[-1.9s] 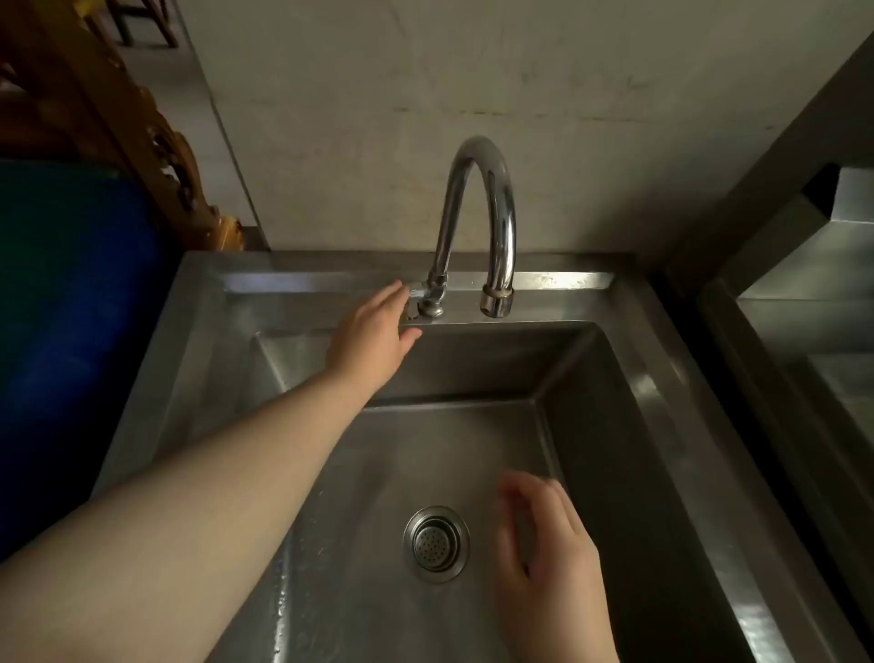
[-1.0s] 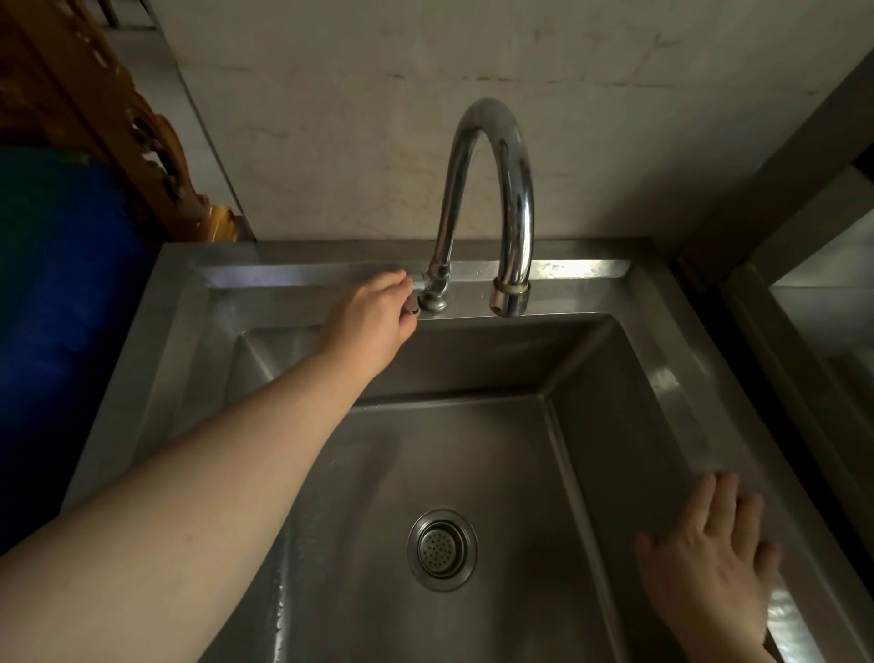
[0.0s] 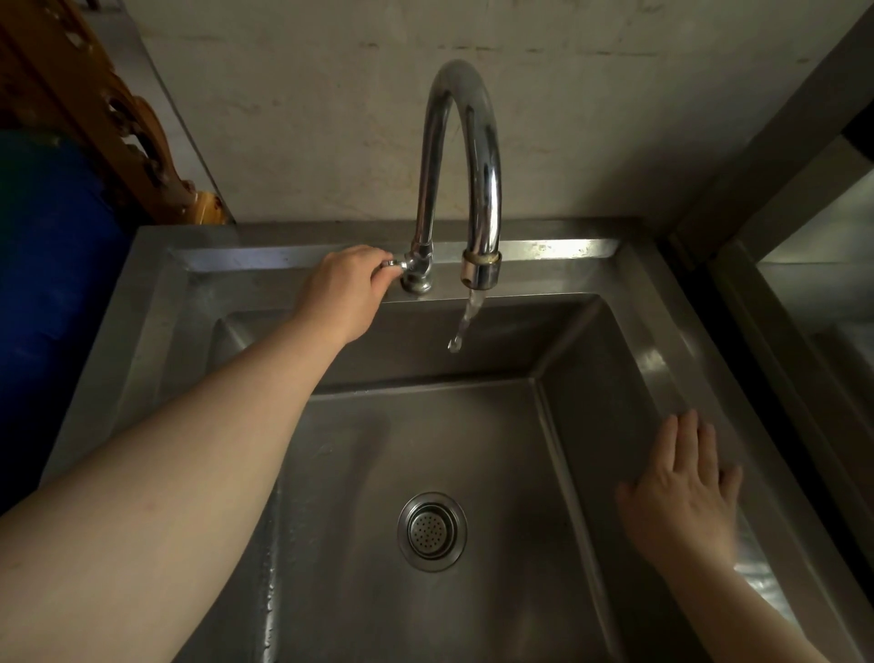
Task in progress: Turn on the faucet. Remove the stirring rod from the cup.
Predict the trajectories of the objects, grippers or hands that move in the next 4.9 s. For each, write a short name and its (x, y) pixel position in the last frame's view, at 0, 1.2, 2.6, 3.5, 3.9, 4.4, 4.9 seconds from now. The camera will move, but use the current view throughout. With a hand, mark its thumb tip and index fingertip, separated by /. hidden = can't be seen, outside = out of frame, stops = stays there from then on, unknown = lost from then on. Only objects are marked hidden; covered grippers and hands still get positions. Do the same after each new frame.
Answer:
left hand: (394, 265)/(385, 261) (389, 274)/(372, 247) unknown

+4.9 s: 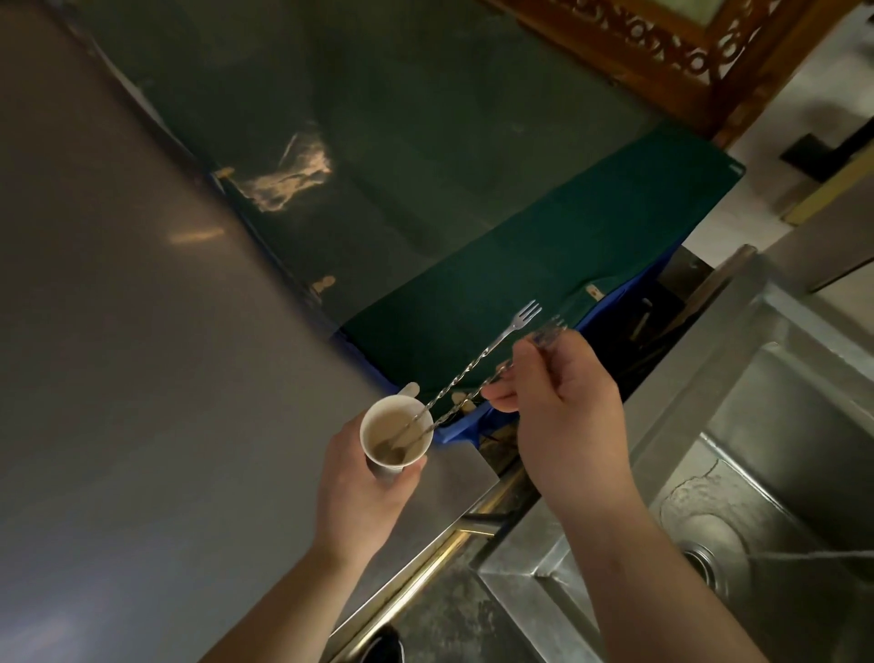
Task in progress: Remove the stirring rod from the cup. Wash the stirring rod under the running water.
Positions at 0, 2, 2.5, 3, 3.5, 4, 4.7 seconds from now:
twisted metal stirring rod with fork end: (481, 388) outside outside outside outside outside outside
left hand: (433, 463)/(396, 416) outside outside outside outside outside outside
right hand: (528, 343)/(508, 356) outside outside outside outside outside outside

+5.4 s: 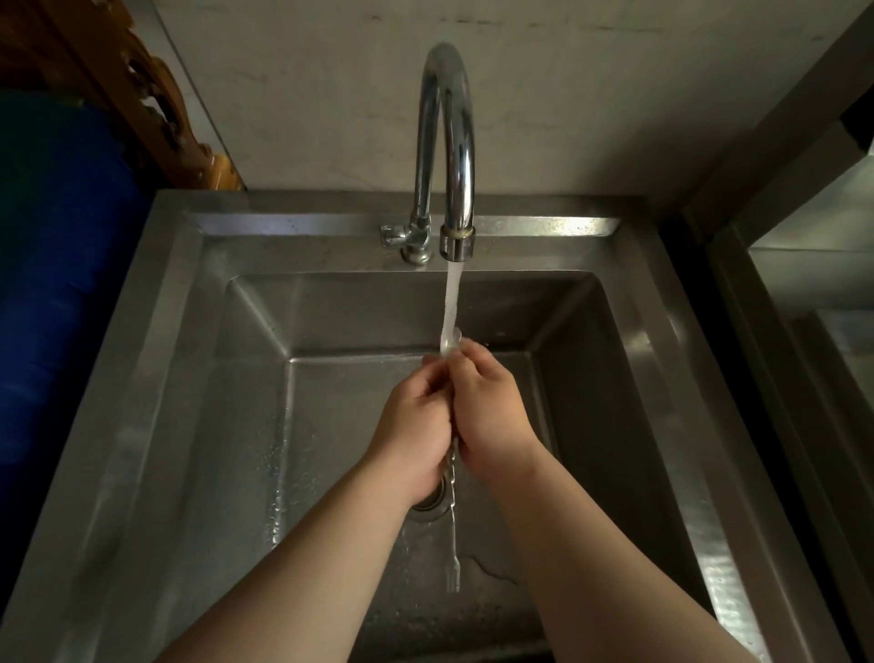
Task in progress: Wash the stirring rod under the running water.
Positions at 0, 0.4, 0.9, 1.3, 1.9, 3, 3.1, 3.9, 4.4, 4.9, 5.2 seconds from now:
twisted metal stirring rod with fork end: (453, 458) (445, 449) (437, 434) (454, 395) (455, 361) (410, 356) (410, 361) (430, 398) (453, 391) (448, 449) (443, 449)
left hand: (460, 371)/(475, 348) (452, 392)/(476, 376) (447, 389)/(471, 384) (439, 337)/(453, 340) (431, 346)/(439, 347) (375, 343)/(385, 352) (379, 350)/(388, 358) (441, 398)/(444, 388) (406, 378)/(418, 372) (454, 359)/(462, 354) (447, 338)/(466, 360)
right hand: (447, 361)/(425, 348) (442, 356)/(423, 361) (439, 356)/(420, 368) (448, 365)/(434, 356) (446, 351)/(448, 375) (437, 347)/(441, 361) (433, 346)/(435, 358) (437, 341)/(435, 369) (489, 388)/(467, 402) (448, 543)/(444, 550) (435, 541)/(428, 540)

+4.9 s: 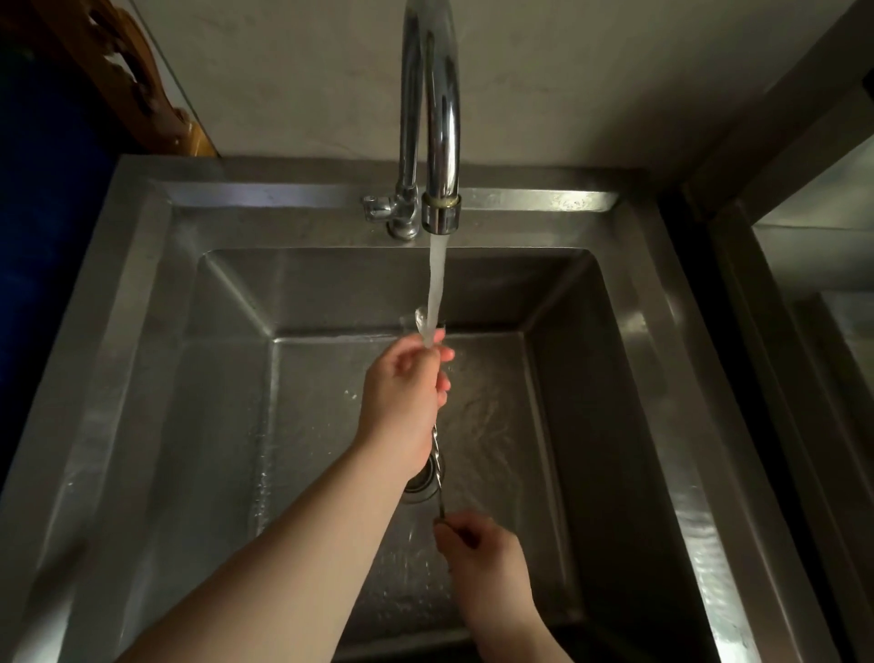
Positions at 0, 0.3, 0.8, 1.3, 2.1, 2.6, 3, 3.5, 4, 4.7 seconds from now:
twisted metal stirring rod with fork end: (434, 435) (429, 435) (418, 438) (422, 420) (423, 399) (419, 401) (423, 393) (427, 414) (427, 414) (467, 449)
left hand: (441, 341)/(450, 336) (433, 319)/(454, 343) (438, 322)/(455, 315) (433, 307)/(444, 316) (426, 292)/(434, 294) (424, 286)/(445, 292) (435, 286)/(455, 284) (441, 314)/(456, 321) (439, 318)/(447, 318) (412, 400)/(422, 395)
right hand: (435, 529)/(430, 536) (421, 526)/(414, 525) (400, 538)/(392, 540) (410, 493)/(397, 507) (421, 472)/(405, 489) (417, 458)/(416, 485) (420, 450)/(409, 469) (422, 474)/(424, 508) (418, 473)/(421, 506) (466, 491)/(458, 500)

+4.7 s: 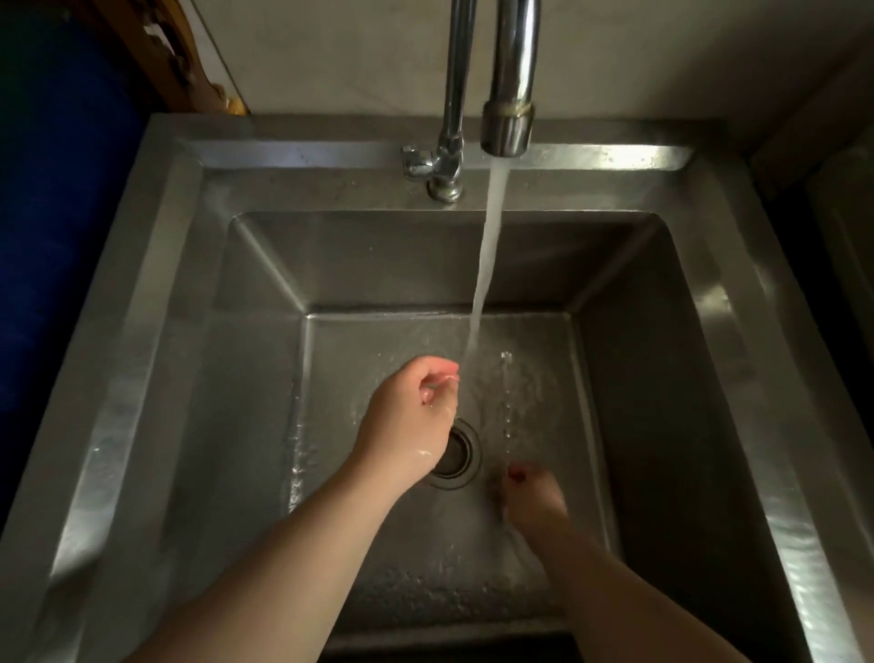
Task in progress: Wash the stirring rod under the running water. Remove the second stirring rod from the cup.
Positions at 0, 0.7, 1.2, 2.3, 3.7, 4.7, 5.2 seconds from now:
twisted metal stirring rod with fork end: hidden hidden hidden outside outside outside (563, 346)
left hand: (453, 377)/(464, 372) (399, 384)/(407, 365) (109, 453)/(114, 401) outside outside unknown
right hand: (506, 480)/(497, 489) (526, 479)/(524, 485) (298, 499)/(290, 480) outside outside outside (642, 360)/(659, 372)

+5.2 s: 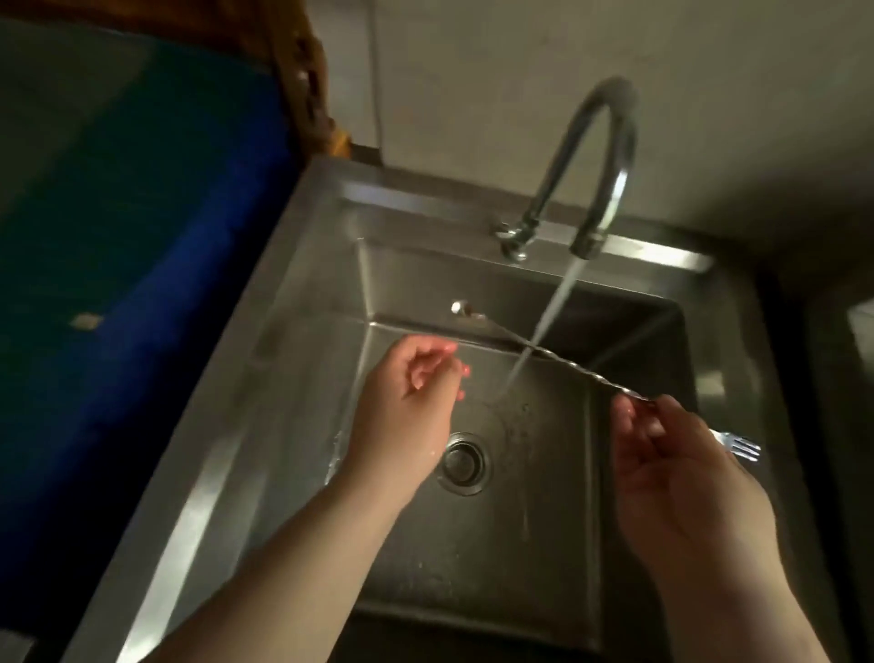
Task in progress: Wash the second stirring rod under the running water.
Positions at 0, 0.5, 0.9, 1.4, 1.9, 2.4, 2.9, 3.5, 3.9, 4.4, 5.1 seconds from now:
twisted metal stirring rod with fork end: (601, 379) (612, 420) (535, 408) (522, 399) (529, 398) (538, 423) (513, 410) (531, 395) (532, 399) (532, 378) (528, 358)
left hand: (453, 360)/(460, 353) (546, 344)/(541, 337) (518, 310)/(529, 314) (559, 325)/(570, 337) (544, 317)/(555, 326) (536, 336)/(559, 335) (532, 334)/(549, 334) (543, 329)/(556, 334) (533, 341)/(555, 344) (521, 337)/(536, 334) (531, 325)/(534, 329)
right hand: (650, 398)/(659, 404) (631, 444)/(643, 449) (541, 449)/(526, 462) (541, 357)/(526, 344) (538, 341)/(512, 368) (542, 339)/(508, 349) (517, 347)/(493, 340) (529, 348)/(509, 353) (527, 359)/(509, 359) (528, 348)/(513, 365) (531, 351)/(516, 365)

